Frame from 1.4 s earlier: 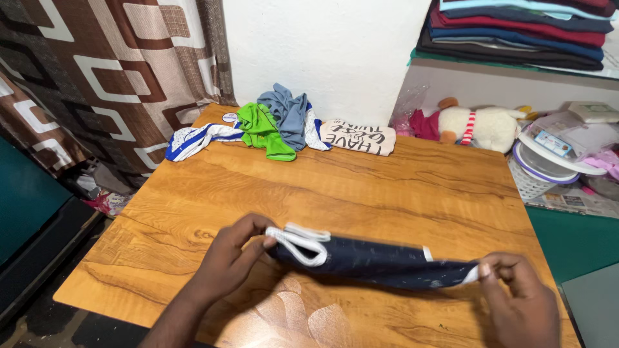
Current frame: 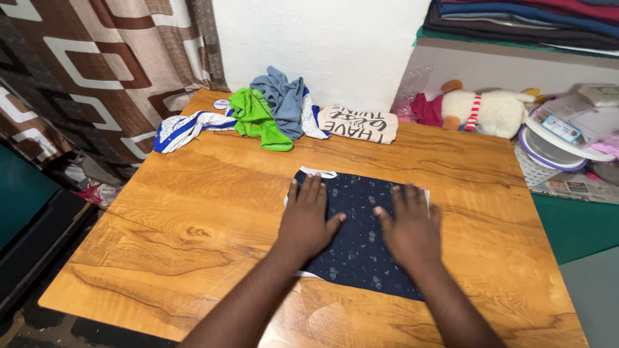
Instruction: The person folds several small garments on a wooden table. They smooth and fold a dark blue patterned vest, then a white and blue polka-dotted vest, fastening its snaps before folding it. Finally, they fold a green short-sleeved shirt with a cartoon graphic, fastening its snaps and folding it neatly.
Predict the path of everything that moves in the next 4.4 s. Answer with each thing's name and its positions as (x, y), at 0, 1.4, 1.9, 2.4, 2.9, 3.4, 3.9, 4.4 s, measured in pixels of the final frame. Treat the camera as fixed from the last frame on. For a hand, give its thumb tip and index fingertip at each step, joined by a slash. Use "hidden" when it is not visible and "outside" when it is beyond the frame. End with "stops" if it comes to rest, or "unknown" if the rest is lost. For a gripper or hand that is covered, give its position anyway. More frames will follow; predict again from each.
dark blue patterned vest: (358, 234) (366, 247) (358, 242) (356, 246) (352, 249) (356, 248) (353, 243) (348, 234)
left hand: (345, 215)/(322, 181) (402, 329)/(401, 309) (429, 327)/(442, 308) (365, 301)/(388, 282) (316, 278)/(311, 256) (337, 278)/(332, 261) (352, 249)/(334, 202) (347, 213)/(342, 187)
right hand: (375, 213)/(395, 188) (427, 208)/(440, 204) (430, 206)/(434, 207) (415, 183)/(422, 172) (346, 177)/(349, 177) (374, 191)/(377, 187) (360, 205)/(370, 189) (339, 237)/(374, 210)

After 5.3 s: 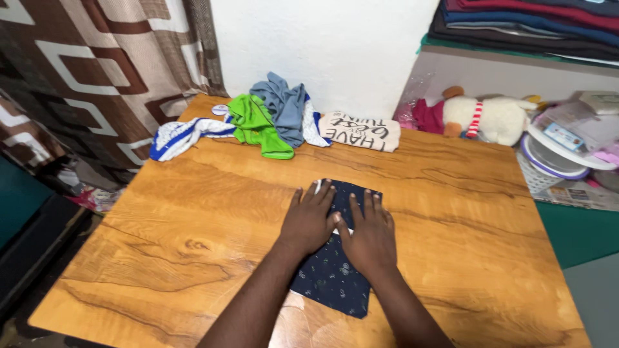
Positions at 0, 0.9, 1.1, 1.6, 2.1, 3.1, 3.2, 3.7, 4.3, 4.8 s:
dark blue patterned vest: (335, 247) (331, 239) (344, 226) (363, 230) (368, 250) (372, 134) stops
white polka-dot vest with blue trim: (186, 134) (186, 134) (186, 134) (186, 134) (186, 134) (186, 134) (186, 134) (172, 163) (320, 275) (346, 261)
green short-sleeved shirt: (257, 126) (257, 126) (257, 126) (257, 126) (257, 126) (257, 126) (257, 126) (257, 126) (257, 126) (277, 134)
grey-blue garment: (284, 104) (284, 104) (284, 104) (284, 104) (284, 104) (284, 104) (284, 104) (284, 104) (284, 104) (270, 108)
left hand: (338, 217)/(332, 189) (309, 290)/(310, 279) (315, 271)/(313, 256) (253, 196)/(304, 197) (315, 256)/(304, 222) (291, 158)/(291, 148) (268, 159)/(267, 151) (195, 187)/(201, 182) (355, 284)/(350, 252) (289, 153)/(291, 135)
right hand: (338, 218)/(355, 193) (343, 247)/(341, 224) (309, 292)/(307, 230) (379, 183)/(368, 166) (422, 245)/(426, 218) (390, 176)/(397, 161) (380, 195)/(386, 180) (378, 197)/(383, 190) (342, 211)/(347, 199) (373, 269)/(350, 242)

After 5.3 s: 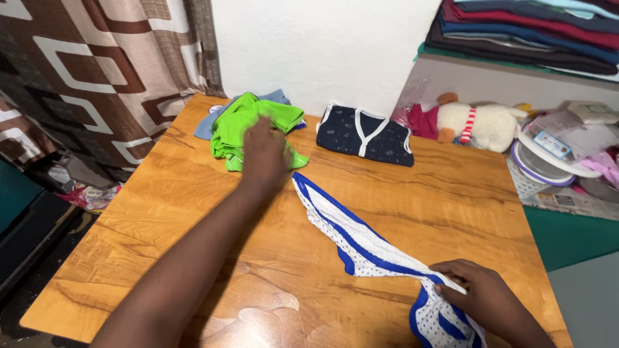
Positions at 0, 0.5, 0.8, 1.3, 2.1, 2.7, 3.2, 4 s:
white polka-dot vest with blue trim: (392, 259) (401, 263) (418, 275) (415, 295) (445, 210) (387, 260) (385, 265) (369, 270)
left hand: (288, 151)/(280, 142) (356, 250)/(360, 246) (352, 204)/(362, 188) (335, 229)/(343, 231) (332, 236)/(329, 225) (326, 262)/(317, 247) (308, 258)/(302, 250) (322, 240)/(320, 221)
right hand: (434, 290)/(433, 271) (429, 269)/(427, 267) (448, 249)/(437, 252) (493, 269)/(471, 274) (491, 246)/(480, 244) (459, 255)/(475, 262) (465, 241)/(471, 220) (405, 246)/(407, 239)

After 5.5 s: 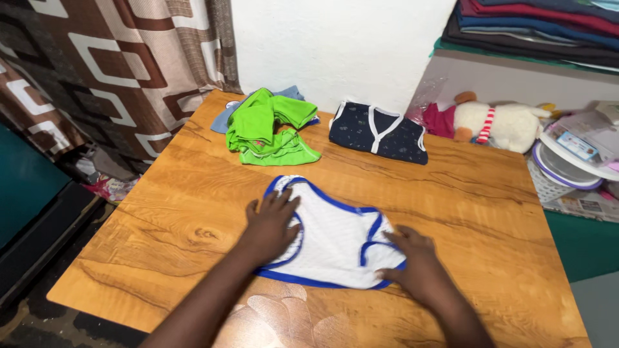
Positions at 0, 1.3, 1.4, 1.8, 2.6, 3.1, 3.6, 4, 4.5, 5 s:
white polka-dot vest with blue trim: (331, 237) (374, 238) (375, 240) (379, 247) (376, 248) (371, 246) stops
left hand: (297, 231)/(295, 198) (328, 273)/(318, 263) (340, 278)/(332, 260) (347, 269)/(344, 268) (366, 251)/(362, 253) (365, 247)/(361, 251) stops
right hand: (380, 277)/(385, 230) (447, 281)/(447, 261) (449, 276)/(446, 263) (440, 281)/(447, 284) (398, 246)/(396, 247) (374, 253)/(376, 249) (375, 253)/(375, 248) (372, 252)/(374, 252) stops

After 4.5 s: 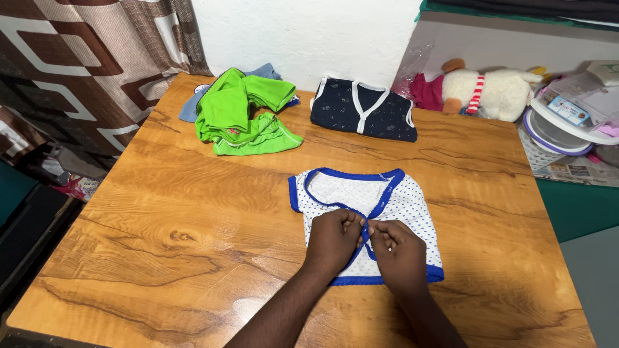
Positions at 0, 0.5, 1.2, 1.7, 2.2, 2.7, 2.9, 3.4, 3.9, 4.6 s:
white polka-dot vest with blue trim: (368, 224) (369, 223) (370, 222) (366, 236) (367, 233) (362, 229) (361, 234) (367, 235) (376, 236) (372, 234)
left hand: (362, 220)/(365, 228) (363, 224)/(363, 228) (359, 227)/(359, 228) (351, 224)/(344, 228) (345, 225)/(355, 211) (351, 224)/(345, 220) (352, 223)/(347, 219) (352, 219)/(345, 215) (369, 219)/(366, 214) (368, 223)/(368, 215)
right hand: (372, 233)/(369, 226) (368, 234)/(370, 228) (368, 231)/(371, 236) (389, 229)/(390, 229) (380, 226)/(390, 229) (370, 224)/(378, 230) (374, 221)/(376, 229) (383, 234)/(388, 236) (392, 217)/(387, 219) (378, 222)/(378, 218)

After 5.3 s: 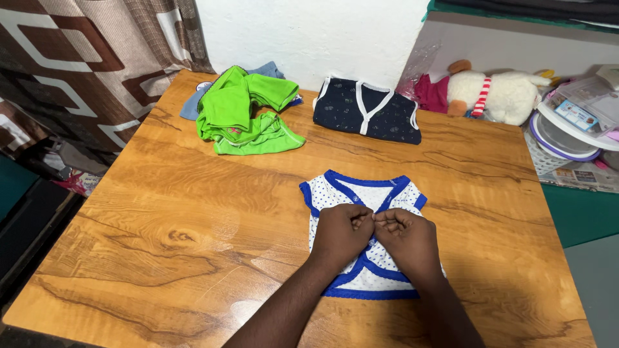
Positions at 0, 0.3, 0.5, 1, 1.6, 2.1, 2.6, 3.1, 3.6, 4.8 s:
left hand: (370, 218)/(371, 214) (369, 215)/(370, 217) (368, 213)/(370, 214) (367, 212)/(369, 201) (364, 213)/(361, 203) (363, 219)/(357, 199) (365, 218)/(358, 205) (359, 213)/(351, 215) (357, 206)/(352, 203) (378, 202)/(375, 196)
right hand: (375, 225)/(375, 221) (372, 226)/(372, 223) (371, 225)/(373, 222) (369, 224)/(372, 220) (375, 219)/(372, 216) (374, 221)/(369, 221) (375, 221)/(372, 222) (398, 214)/(398, 215) (376, 201)/(383, 205) (386, 199)/(383, 200)

